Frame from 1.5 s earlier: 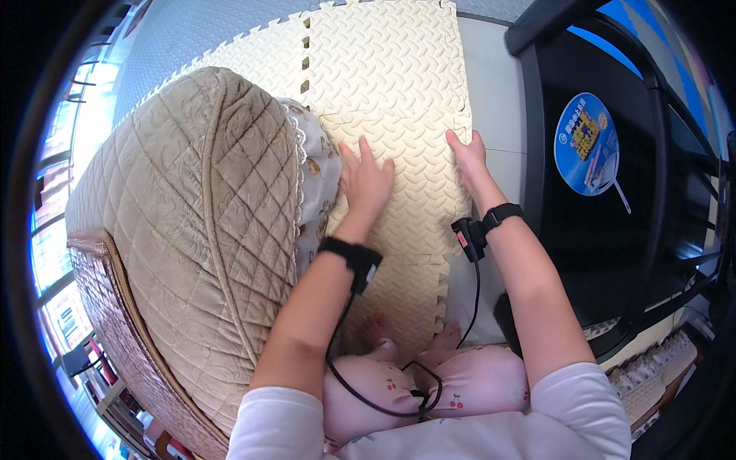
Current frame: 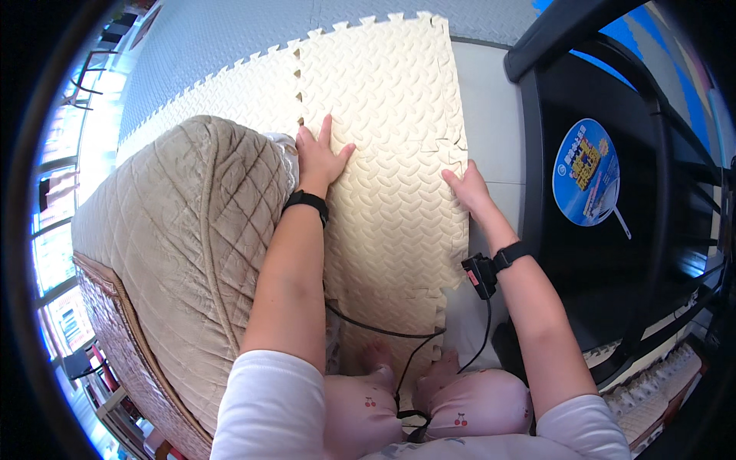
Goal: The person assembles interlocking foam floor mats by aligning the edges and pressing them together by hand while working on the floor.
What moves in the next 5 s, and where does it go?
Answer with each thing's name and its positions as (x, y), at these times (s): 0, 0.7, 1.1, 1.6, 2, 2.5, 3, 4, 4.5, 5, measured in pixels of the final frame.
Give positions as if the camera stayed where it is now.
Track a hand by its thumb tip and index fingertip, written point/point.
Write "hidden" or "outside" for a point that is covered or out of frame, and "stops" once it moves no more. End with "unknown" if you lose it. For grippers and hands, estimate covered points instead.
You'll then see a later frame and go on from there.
cream interlocking foam mat section: (388, 145) (388, 145) (390, 155) (392, 158) (401, 151) (476, 85) (413, 97) hidden hidden hidden
left hand: (352, 151)/(327, 119) (360, 159)/(332, 122) (357, 157)/(332, 119) (341, 159)/(305, 140) (341, 155)/(314, 133) (431, 44)/(405, 31) (376, 133)/(369, 70) unknown
right hand: (441, 176)/(457, 164) (439, 179)/(458, 141) (441, 174)/(468, 150) (448, 204)/(454, 194) (453, 210)/(460, 195) (498, 111)/(522, 91) (431, 167)/(413, 131) outside/(548, 456) outside/(627, 444) unknown

